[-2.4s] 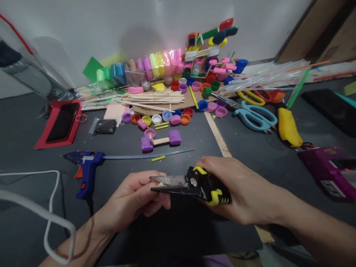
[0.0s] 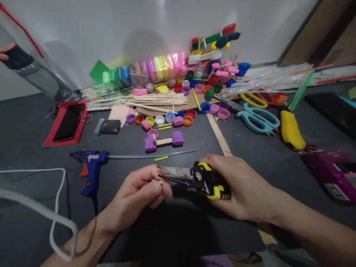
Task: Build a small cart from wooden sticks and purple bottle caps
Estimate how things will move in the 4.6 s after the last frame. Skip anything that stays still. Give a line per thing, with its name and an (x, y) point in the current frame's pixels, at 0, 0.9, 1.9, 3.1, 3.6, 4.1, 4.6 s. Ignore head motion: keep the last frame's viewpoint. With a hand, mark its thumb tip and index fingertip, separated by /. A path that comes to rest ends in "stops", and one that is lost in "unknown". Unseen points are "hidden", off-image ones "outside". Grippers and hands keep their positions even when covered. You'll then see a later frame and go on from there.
black and yellow snips: (204, 179) (203, 181) (204, 170) (193, 165) (196, 152) (203, 154) (200, 155)
bunch of short wooden sticks: (160, 181) (160, 180) (163, 165) (172, 172) (183, 157) (191, 160) (183, 159)
left hand: (160, 181)/(167, 194) (159, 177)/(171, 197) (167, 165)/(172, 163) (179, 177)/(177, 162) (202, 153)/(199, 147) (197, 151)/(195, 150) (209, 157)/(198, 164)
right hand: (209, 188)/(201, 176) (210, 190)/(203, 180) (206, 181)/(202, 169) (196, 183)/(192, 169) (196, 171)/(191, 152) (202, 167)/(195, 153) (201, 166)/(192, 152)

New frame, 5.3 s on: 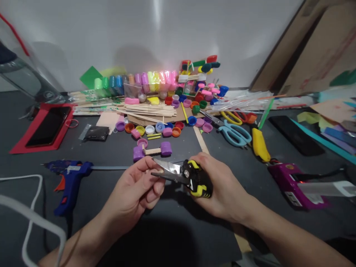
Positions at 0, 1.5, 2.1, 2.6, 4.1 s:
bunch of short wooden sticks: (155, 171) (156, 175) (155, 173) (154, 173) (146, 171)
right hand: (191, 185)/(188, 171) (195, 185)/(190, 174) (201, 184)/(194, 174) (196, 182)/(192, 171) (196, 186)/(189, 175)

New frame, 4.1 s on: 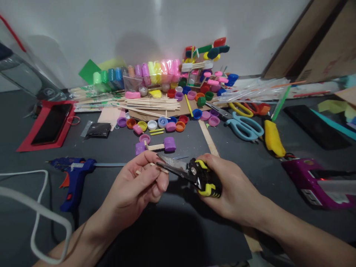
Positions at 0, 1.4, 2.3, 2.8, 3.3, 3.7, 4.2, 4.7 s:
black and yellow snips: (199, 176) (200, 171) (199, 177) (200, 171) (218, 153) (226, 158) stops
bunch of short wooden sticks: (148, 170) (144, 173) (149, 174) (157, 171) (172, 173) (178, 179) (179, 177) (176, 188)
left hand: (161, 164)/(162, 167) (167, 164)/(157, 165) (168, 168)/(163, 165) (168, 164)/(164, 168) (177, 168)/(176, 172) (186, 177)/(177, 173) (188, 178)/(179, 179) (187, 179)/(185, 161)
right hand: (203, 184)/(195, 172) (203, 181)/(198, 171) (206, 184)/(199, 170) (206, 177)/(203, 170) (216, 165)/(229, 155) (188, 183)/(181, 185) (185, 181)/(183, 189) (178, 176)/(175, 181)

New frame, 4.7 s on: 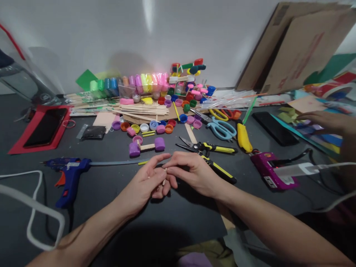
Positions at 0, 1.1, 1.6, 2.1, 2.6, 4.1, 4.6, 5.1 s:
bunch of short wooden sticks: (165, 177) (160, 182) (168, 170) (167, 170) (165, 172) (175, 180) (176, 179) (174, 174)
left hand: (172, 167)/(172, 156) (162, 156)/(179, 170) (174, 175)/(174, 180) (177, 177)/(175, 184) (175, 174)/(174, 186) (180, 187)/(180, 199) (180, 185)/(181, 195) (180, 177)/(180, 185)
right hand: (166, 167)/(164, 171) (158, 184)/(164, 188) (166, 170)/(170, 173) (162, 172)/(169, 172) (165, 171)/(170, 172) (173, 171)/(176, 173) (173, 170)/(177, 171) (174, 170)/(179, 170)

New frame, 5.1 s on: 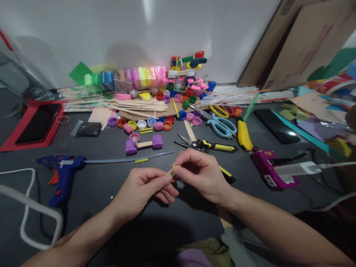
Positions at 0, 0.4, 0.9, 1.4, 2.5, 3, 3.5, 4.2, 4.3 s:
bunch of short wooden sticks: (171, 174) (170, 170) (169, 171) (168, 171) (164, 176) (163, 172) (164, 180) (163, 185) (164, 185)
left hand: (177, 177)/(178, 185) (175, 174)/(176, 183) (172, 176)/(176, 186) (173, 174)/(175, 187) (171, 176)/(174, 183) (168, 173)/(175, 178) (167, 175)/(168, 188) (169, 179)/(168, 192) (169, 179)/(167, 193)
right hand: (170, 169)/(176, 169) (170, 169)/(165, 165) (168, 169)/(165, 171) (166, 170)/(164, 173) (166, 169)/(156, 167) (160, 183)/(155, 163) (162, 185)/(156, 168) (161, 202)/(154, 172) (160, 205)/(154, 172)

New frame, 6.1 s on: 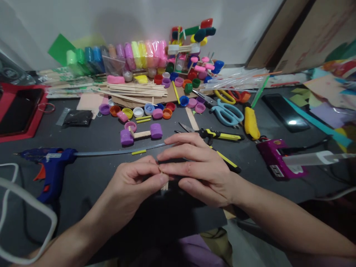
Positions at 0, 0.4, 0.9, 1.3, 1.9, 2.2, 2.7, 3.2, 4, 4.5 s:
bunch of short wooden sticks: (165, 182) (162, 177) (153, 164) (160, 165) (167, 182) (158, 169) (167, 178) (166, 173) (168, 173) (162, 163)
left hand: (170, 174)/(166, 193) (170, 169)/(172, 177) (159, 158)/(164, 162) (163, 165)/(171, 176) (165, 170)/(149, 189) (150, 158)/(142, 180) (153, 171)/(158, 187) (154, 169)/(156, 186) (161, 167)/(149, 189) (142, 143)/(143, 144)
right hand: (178, 185)/(160, 176) (167, 194)/(157, 168) (157, 175)/(160, 179) (154, 176)/(164, 191) (162, 192)/(170, 198) (177, 162)/(174, 180) (170, 181)/(172, 190) (166, 179)/(173, 189) (165, 174)/(173, 182) (164, 162)/(169, 166)

